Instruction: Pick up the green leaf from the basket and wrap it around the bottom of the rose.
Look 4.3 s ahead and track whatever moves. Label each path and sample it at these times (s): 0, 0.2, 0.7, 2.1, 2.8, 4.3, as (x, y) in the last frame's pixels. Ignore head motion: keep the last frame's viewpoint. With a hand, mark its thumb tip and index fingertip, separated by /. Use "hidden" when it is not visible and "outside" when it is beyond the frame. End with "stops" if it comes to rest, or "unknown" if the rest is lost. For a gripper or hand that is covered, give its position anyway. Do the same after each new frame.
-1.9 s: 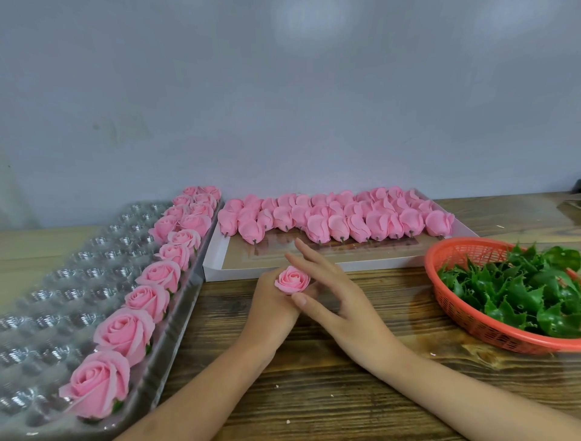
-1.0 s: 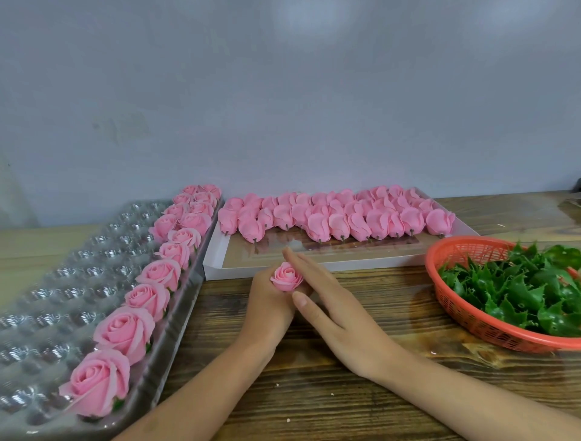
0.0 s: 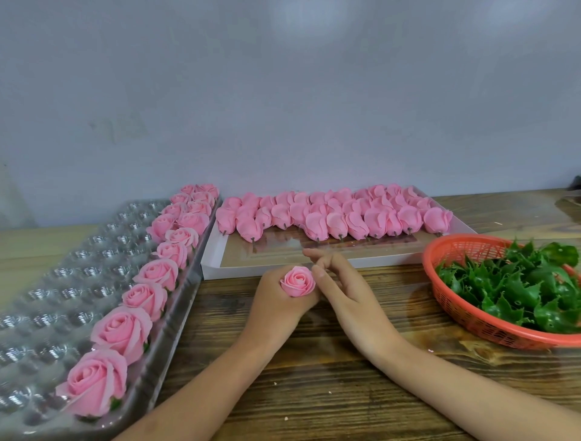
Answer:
pink rose with green base: (298, 282) (299, 283) (300, 284) (301, 287) (305, 289) (310, 291)
left hand: (328, 282)/(328, 284) (326, 286)/(324, 289) (328, 289)/(329, 285) (327, 290)/(334, 280) (322, 293)/(325, 298) (322, 291)/(323, 302)
right hand: (311, 271)/(309, 283) (310, 272)/(307, 291) (310, 271)/(309, 293) (321, 285)/(295, 275) (300, 285)/(300, 287) (293, 294)/(293, 292)

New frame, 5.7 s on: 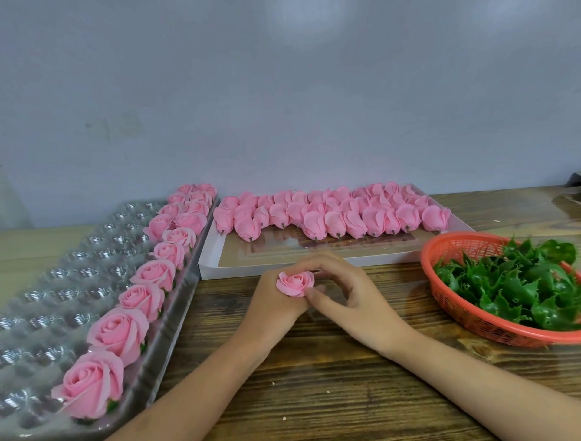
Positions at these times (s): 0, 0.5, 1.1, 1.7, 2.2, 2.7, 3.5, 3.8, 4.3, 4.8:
pink rose with green base: (295, 284) (294, 281) (291, 279) (297, 283) (300, 285) (301, 286) (306, 288) (308, 290) (311, 292) (295, 282)
left hand: (324, 287)/(330, 270) (319, 286)/(315, 289) (320, 285)/(320, 278) (326, 286)/(321, 290) (323, 294)/(321, 297) (325, 296)/(324, 297) (329, 295)/(332, 300) (331, 292)/(331, 301) (329, 290)/(332, 296) (329, 284)/(318, 291)
right hand: (304, 288)/(288, 273) (300, 282)/(307, 292) (299, 292)/(306, 284) (311, 269)/(310, 273) (310, 271)/(307, 285) (315, 274)/(312, 255) (290, 293)/(294, 274) (292, 291)/(293, 291) (292, 293)/(288, 292) (294, 289)/(300, 273)

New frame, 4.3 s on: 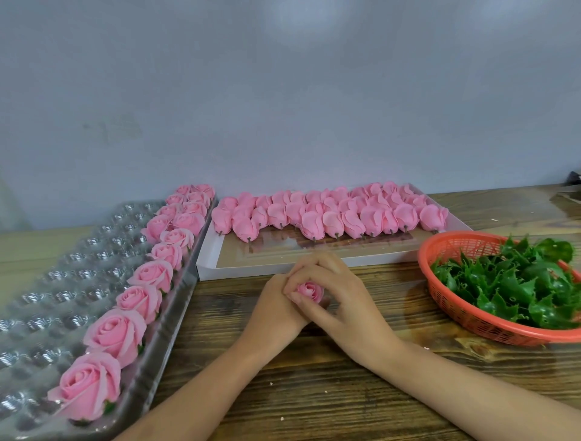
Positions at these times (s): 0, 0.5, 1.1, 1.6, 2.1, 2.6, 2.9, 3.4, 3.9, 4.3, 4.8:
pink rose with green base: (309, 292) (292, 282) (298, 287) (296, 285) (296, 285) (296, 285) (295, 285) (299, 286) (300, 289) (302, 289) (306, 292)
left hand: (327, 290)/(329, 296) (326, 284)/(316, 291) (324, 293)/(320, 294) (321, 294)/(321, 288) (325, 294)/(323, 289) (323, 295)/(322, 290) (324, 297)/(319, 291) (328, 294)/(322, 295) (324, 290)/(327, 298) stops
right hand: (289, 293)/(286, 292) (291, 289)/(297, 274) (308, 270)/(297, 257) (306, 270)/(296, 261) (313, 264)/(299, 286) (310, 268)/(306, 291) (309, 271)/(308, 292) (319, 261)/(312, 256) (288, 294)/(290, 279) (289, 289)/(290, 284) (291, 290)/(292, 287)

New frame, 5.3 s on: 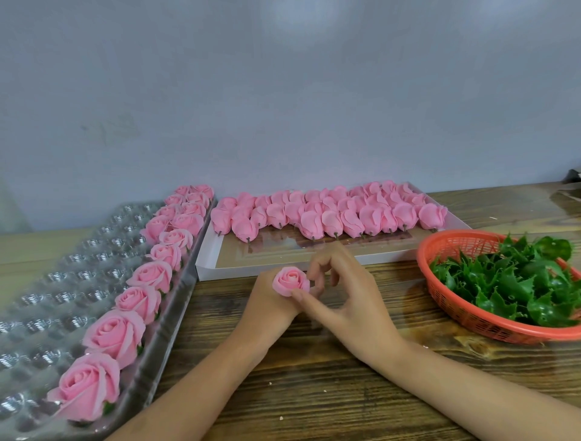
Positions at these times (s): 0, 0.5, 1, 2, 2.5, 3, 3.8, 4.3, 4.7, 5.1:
pink rose with green base: (290, 282) (288, 281) (299, 289) (299, 289) (292, 282) (295, 285) (302, 290) (291, 284) (284, 270) (281, 245)
left hand: (319, 287)/(314, 294) (319, 284)/(316, 288) (324, 296)/(325, 299) (322, 292)/(325, 300) (316, 286)/(314, 287) (325, 291)/(322, 297) (328, 296)/(327, 298) (318, 285)/(315, 293) (318, 277)/(306, 280) (310, 269)/(304, 243)
right hand: (292, 289)/(310, 279) (299, 278)/(309, 281) (289, 290)/(291, 275) (287, 293)/(290, 285) (289, 293)/(295, 268) (287, 290)/(293, 265) (288, 292)/(291, 283) (289, 293)/(294, 273) (326, 251)/(323, 243) (334, 251)/(328, 243)

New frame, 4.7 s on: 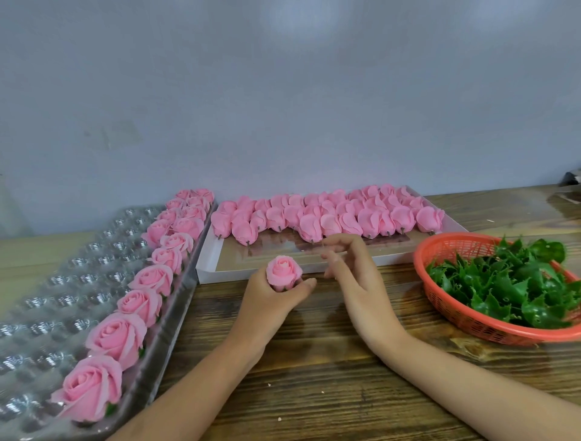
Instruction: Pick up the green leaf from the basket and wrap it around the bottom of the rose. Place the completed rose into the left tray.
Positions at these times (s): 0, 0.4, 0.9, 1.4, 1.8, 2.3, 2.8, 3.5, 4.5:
pink rose with green base: (283, 273) (279, 249) (121, 212) (144, 244) (149, 243) (149, 240) (151, 244) (150, 245) (142, 246)
left hand: (317, 280)/(304, 282) (307, 272)/(302, 247) (130, 248)/(133, 219) (149, 265)/(147, 246) (153, 260)/(142, 255) (152, 256)/(150, 244) (154, 259)/(151, 249) (144, 259)/(139, 235) (321, 309)/(308, 327)
right hand: (324, 254)/(321, 246) (332, 254)/(326, 246) (327, 257)/(320, 253) (327, 259)/(315, 258) (325, 262)/(313, 261) (324, 262)/(313, 263) (324, 264)/(312, 263) (323, 265)/(311, 266) (323, 271)/(310, 273)

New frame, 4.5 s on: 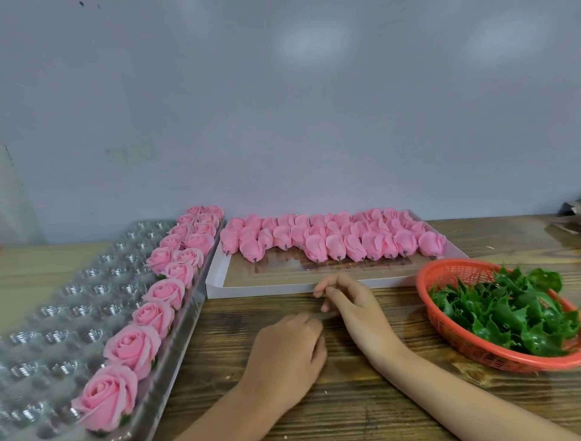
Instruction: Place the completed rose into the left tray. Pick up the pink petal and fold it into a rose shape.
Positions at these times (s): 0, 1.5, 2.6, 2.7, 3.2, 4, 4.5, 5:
pink rosebud: (432, 244) (429, 244) (319, 306) (314, 310) (304, 312) (306, 320) (303, 321) (309, 324)
left hand: (327, 329)/(314, 346) (325, 327)/(310, 347) (328, 327)/(330, 317) (325, 326)/(326, 301) (329, 329)/(328, 315) (331, 329)/(325, 321) stops
right hand: (328, 291)/(317, 292) (426, 250)/(424, 235) (310, 318)/(318, 300) (308, 320)/(318, 303) (297, 334)/(300, 303) (298, 330)/(296, 309) (300, 331)/(296, 307) (302, 325)/(299, 319)

